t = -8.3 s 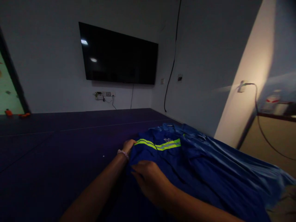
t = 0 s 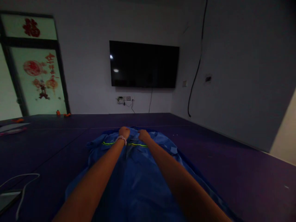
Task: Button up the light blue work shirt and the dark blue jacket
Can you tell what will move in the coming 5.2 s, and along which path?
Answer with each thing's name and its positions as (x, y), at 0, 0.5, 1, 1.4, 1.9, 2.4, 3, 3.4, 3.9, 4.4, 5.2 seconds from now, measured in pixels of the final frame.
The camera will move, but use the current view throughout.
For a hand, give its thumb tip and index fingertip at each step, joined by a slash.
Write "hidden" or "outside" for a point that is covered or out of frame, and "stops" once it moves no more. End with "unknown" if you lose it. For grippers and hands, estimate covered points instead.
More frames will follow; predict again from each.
light blue work shirt: (136, 173) (135, 168) (137, 166) (134, 173) (134, 180) stops
left hand: (130, 130)/(132, 132) (131, 140)/(130, 144) (133, 140)/(131, 144) (131, 140)/(131, 144) (131, 142)/(132, 144) (132, 143)/(131, 147) (132, 141)/(131, 145) (133, 140)/(132, 146) (133, 140)/(132, 145) (133, 145)/(133, 144) (132, 144)/(134, 143)
right hand: (142, 137)/(140, 134) (161, 137)/(161, 135) (152, 127)/(152, 124) (136, 143)/(134, 144) (133, 145)/(133, 143) (134, 144)/(133, 144) (133, 144)/(133, 145) (134, 144)/(134, 145) stops

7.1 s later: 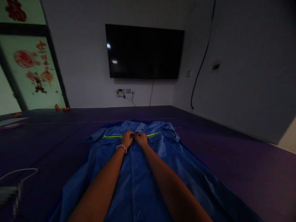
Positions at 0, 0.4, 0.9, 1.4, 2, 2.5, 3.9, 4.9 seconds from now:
light blue work shirt: (136, 170) (136, 170) (136, 170) (136, 170) (136, 171) (136, 170) (135, 177) (135, 172)
left hand: (133, 137)/(135, 136) (133, 137)/(135, 136) (133, 137)/(135, 137) (133, 137)/(136, 138) (134, 138)/(134, 138) (133, 137)/(134, 139) (135, 147)/(132, 151) (133, 147)/(133, 151)
right hand: (136, 136)/(135, 137) (136, 136)/(135, 137) (136, 135)/(135, 137) (136, 135)/(134, 137) (138, 134)/(135, 135) (138, 133)/(135, 134) (137, 147)/(135, 145) (135, 150)/(135, 151)

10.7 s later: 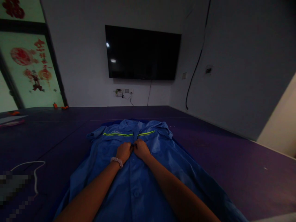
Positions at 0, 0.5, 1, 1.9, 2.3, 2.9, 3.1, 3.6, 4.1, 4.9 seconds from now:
light blue work shirt: (134, 168) (134, 168) (134, 171) (134, 175) stops
left hand: (131, 147)/(130, 149) (134, 147)/(132, 152) (136, 159)/(130, 162) (134, 162)/(131, 166) (133, 164)/(130, 167) (135, 161)/(129, 166) (135, 160)/(130, 165) (135, 165)/(133, 163) (134, 166)/(135, 164) (135, 165)/(134, 167)
right hand: (136, 147)/(133, 146) (138, 144)/(134, 142) (136, 146)/(135, 150) (134, 166)/(135, 165) (135, 164)/(136, 165) (136, 163)/(137, 165) (136, 163)/(137, 164) (137, 162)/(138, 167) (137, 163)/(137, 166) (137, 162)/(136, 165)

